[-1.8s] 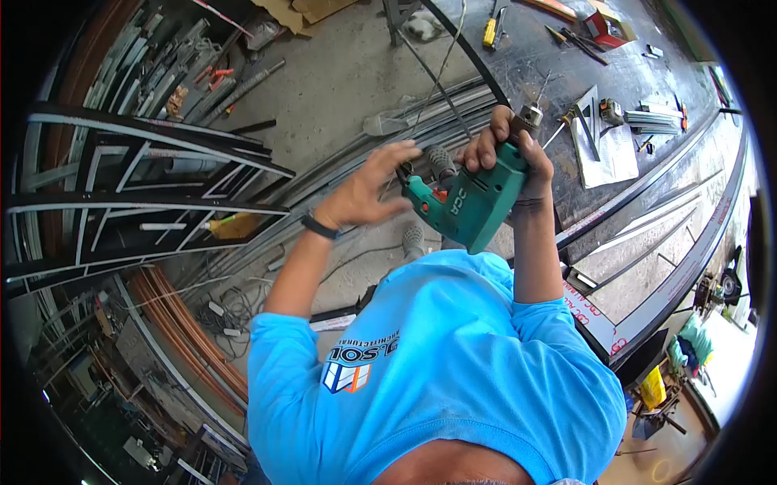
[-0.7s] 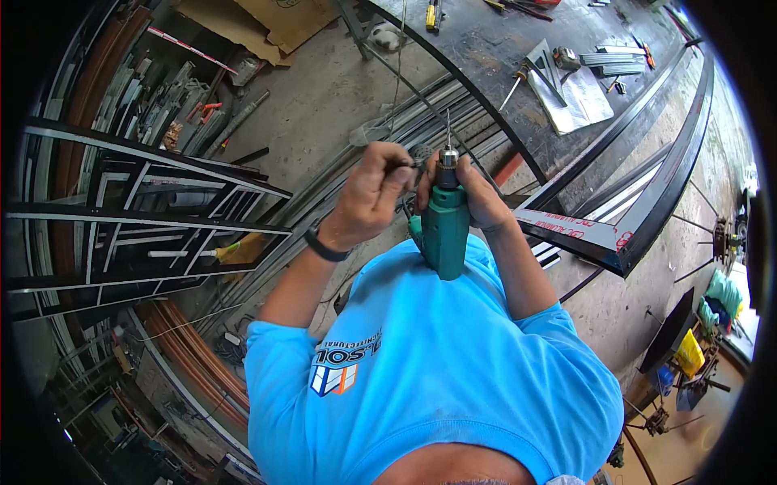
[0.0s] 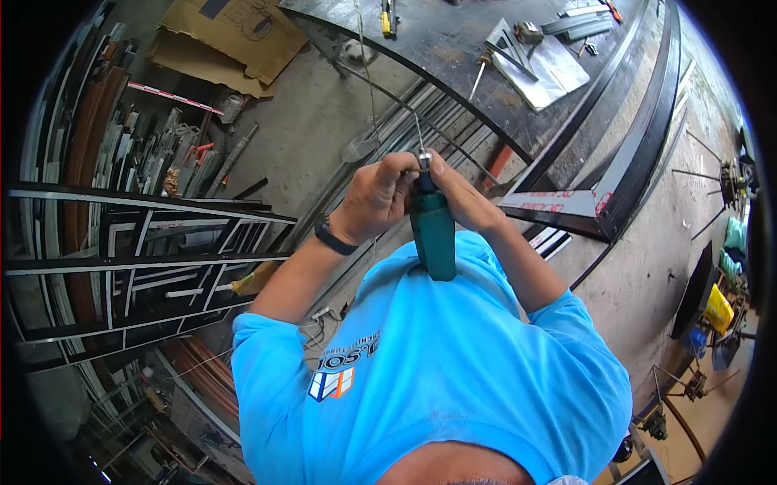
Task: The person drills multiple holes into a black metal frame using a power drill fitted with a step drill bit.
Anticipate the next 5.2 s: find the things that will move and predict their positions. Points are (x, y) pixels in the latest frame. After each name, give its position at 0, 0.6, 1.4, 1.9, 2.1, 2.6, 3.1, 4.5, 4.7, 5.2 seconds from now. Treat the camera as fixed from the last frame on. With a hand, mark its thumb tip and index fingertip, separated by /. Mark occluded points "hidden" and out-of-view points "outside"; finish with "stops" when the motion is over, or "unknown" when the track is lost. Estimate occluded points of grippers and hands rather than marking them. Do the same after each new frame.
green power drill: (432, 226) (427, 230) (429, 214) (456, 175) (469, 163) (468, 142) (430, 169) (415, 235) (412, 238) (411, 245)
conical step drill bit: outside outside outside outside outside outside (419, 76) (383, 128) (389, 136) (386, 147)
thin twist drill bit: (419, 131) (418, 134) (430, 125) (442, 39) (466, 43) (466, 43) (466, 43) hidden hidden hidden
small metal chuck key: (413, 171) (408, 178) (390, 148) hidden hidden hidden hidden hidden hidden hidden
left hand: (415, 176)/(416, 170) (412, 172)/(411, 169) (384, 130)/(392, 135) (448, 43)/(433, 46) (450, 2)/(439, 10) outside/(446, 2) (419, 88)/(425, 92) (391, 156)/(395, 145) (392, 165)/(397, 153) (391, 178)/(399, 163)
right hand: (435, 160)/(410, 171) (426, 163)/(408, 169) (448, 154)/(413, 163) (481, 131)/(458, 136) (500, 133)/(476, 136) (502, 116)/(478, 111) (446, 119)/(424, 115) (424, 178)/(398, 158) (417, 186)/(392, 167) (416, 195)/(393, 183)

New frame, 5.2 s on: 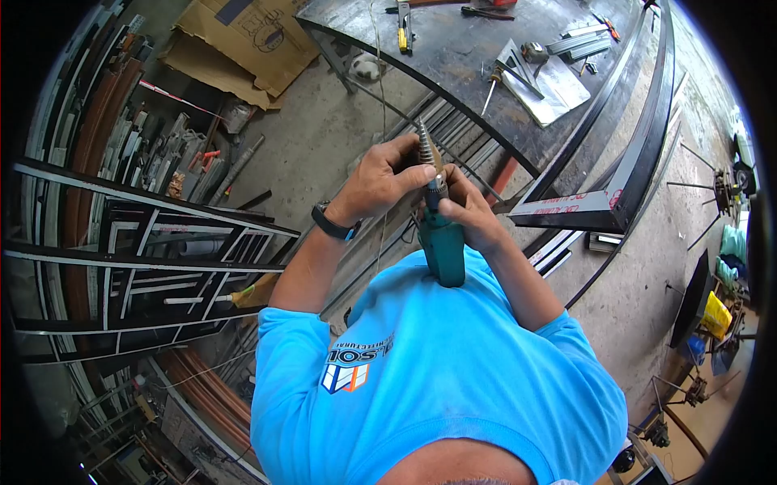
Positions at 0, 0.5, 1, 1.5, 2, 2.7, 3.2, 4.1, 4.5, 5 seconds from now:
green power drill: (443, 242) (453, 243) (450, 249) (458, 249) (461, 248) (462, 254) (463, 248) (462, 233) (455, 264) (444, 275)
conical step drill bit: (427, 145) (450, 151) (448, 152) (451, 154) (456, 152) (468, 158) (464, 154) (457, 144) (443, 178) (426, 187)
small metal chuck key: hidden (413, 167) (429, 193) (438, 197) (442, 195) (449, 199) (414, 188) hidden hidden hidden
left hand: (430, 175)/(435, 162) (404, 163)/(419, 153) (424, 205)/(420, 193) (437, 203)/(436, 195) (445, 200)/(444, 195) (431, 192)/(446, 194) (405, 184)/(408, 179) (446, 136)/(450, 144) (435, 177)/(440, 180) (397, 170)/(435, 195)
right hand: (451, 193)/(425, 184) (470, 191)/(437, 184) (462, 196)/(440, 188) (459, 204)/(455, 191) (461, 203)/(460, 193) (468, 207)/(463, 189) (469, 200)/(445, 193) (464, 191)/(463, 179) (445, 230)/(459, 209) (435, 238)/(445, 216)

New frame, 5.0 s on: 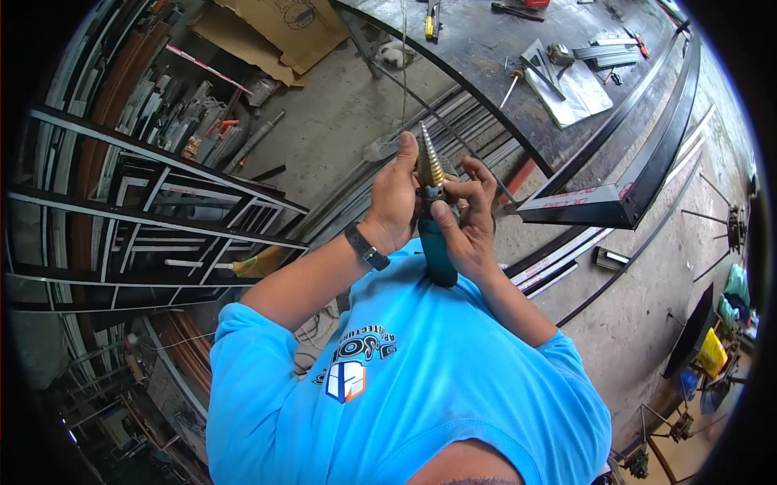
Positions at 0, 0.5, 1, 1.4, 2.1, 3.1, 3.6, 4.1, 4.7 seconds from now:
green power drill: (438, 249) (442, 242) (446, 233) (441, 240) (451, 242) (476, 268) (505, 264) (522, 296) (492, 321)
conical step drill bit: (430, 156) (449, 146) (440, 135) (427, 147) (417, 152) (521, 178) (515, 188) (480, 191) (525, 236)
left hand: (402, 136)/(438, 167) (430, 137)/(435, 150) (422, 129)/(432, 147) (413, 140)/(424, 149) (399, 131)/(433, 160) (415, 198)/(410, 211) (448, 238)/(456, 228) (431, 251)/(439, 237) (440, 254)/(444, 250)
right hand: (434, 210)/(447, 188) (443, 194)/(450, 151) (446, 190)/(446, 166) (432, 205)/(445, 183) (441, 198)/(441, 187) (496, 223)/(487, 210) (503, 249)/(493, 217) (495, 271)/(477, 247) (510, 313)/(486, 271)

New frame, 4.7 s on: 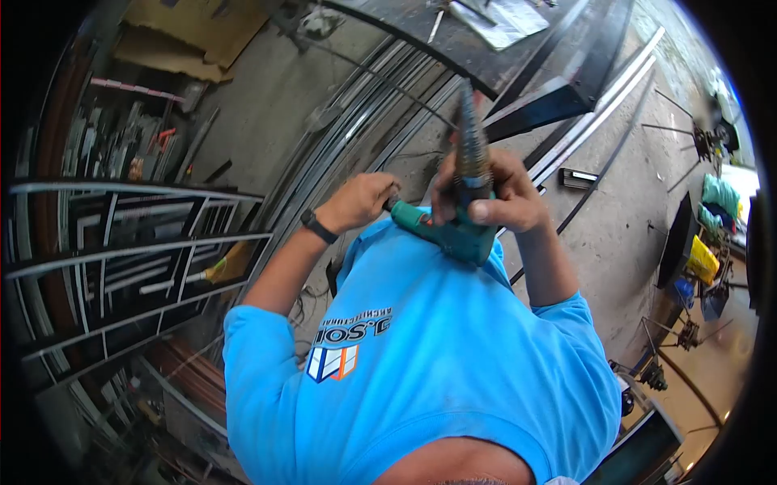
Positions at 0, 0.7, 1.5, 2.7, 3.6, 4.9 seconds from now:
green power drill: (459, 234) (547, 225) (630, 93) (625, 59) (612, 13) (633, 26)
conical step drill bit: (470, 131) (615, 151) (645, 72) (592, 24) hidden hidden
left hand: (394, 192)/(398, 188) (466, 205)/(457, 200) (627, 113)/(633, 76) (646, 79)/(625, 61) (625, 18)/(603, 10) (613, 8)/(604, 12)
right hand: (476, 219)/(436, 181) (616, 205)/(588, 178) (634, 73)/(626, 73) (614, 28)/(598, 36) unknown

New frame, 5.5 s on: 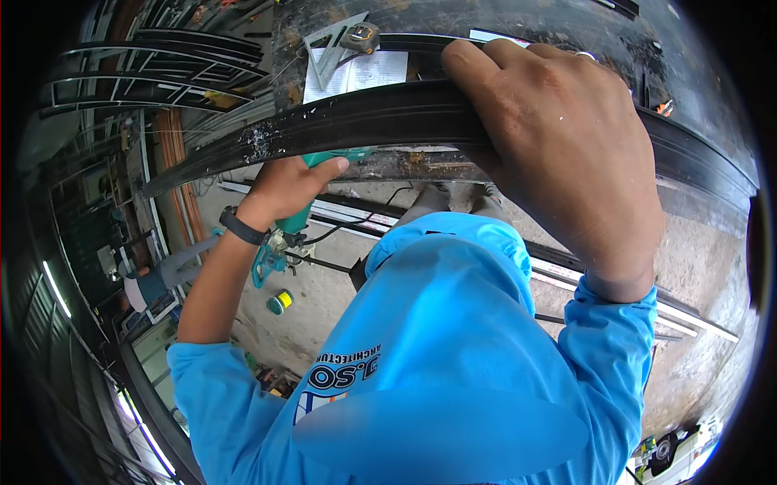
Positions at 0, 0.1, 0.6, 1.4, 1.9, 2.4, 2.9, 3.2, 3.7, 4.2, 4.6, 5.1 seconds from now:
green power drill: (318, 164) (332, 156) (340, 152) (341, 148) (348, 150) (351, 148) (356, 145) (263, 268) (52, 350) (43, 286) (44, 278) (45, 275)
conical step drill bit: hidden hidden hidden (405, 134) hidden hidden hidden hidden hidden (108, 328) (103, 317) (92, 313)
left hand: (344, 165)/(332, 164) (344, 163)/(333, 162) (343, 169)/(335, 153) (341, 172)/(334, 148) (355, 166)/(343, 151) (358, 162)/(343, 154) (358, 171)/(355, 139) (244, 323)/(228, 238) (77, 356)/(32, 287) (56, 312)/(31, 223) (46, 309)/(26, 219) unknown
right hand: (484, 116)/(468, 68) (484, 117)/(468, 69) (491, 114)/(469, 71) (481, 82)/(499, 74) (495, 116)/(475, 70) (486, 111)/(469, 71) (489, 117)/(466, 72) (457, 139)/(425, 50) unknown

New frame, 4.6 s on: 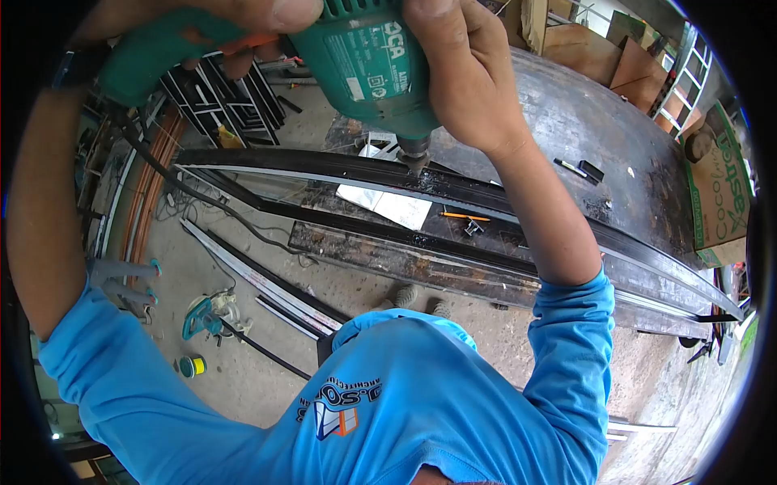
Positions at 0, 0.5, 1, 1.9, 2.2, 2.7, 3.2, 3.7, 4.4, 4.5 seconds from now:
green power drill: (362, 63) (367, 65) (370, 70) (390, 64) (402, 72) (408, 73) (408, 77) (411, 82) (215, 327) (274, 322)
conical step drill bit: (414, 170) (402, 155) (397, 151) (420, 152) (430, 160) (437, 155) (431, 160) (429, 168) hidden hidden
left hand: (260, 62)/(292, 4) (345, 42)/(336, 4) outside (389, 28)/outside (391, 42)/(367, 5) (381, 47)/(364, 10) (378, 49)/(365, 11) (330, 53)/(329, 6) (220, 360)/(195, 296) (276, 342)/(255, 300)
right hand: outside outside/(341, 11) outside outside outside outside/(379, 1) outside outside/(383, 0) (619, 252)/(634, 220) (624, 237)/(630, 212)

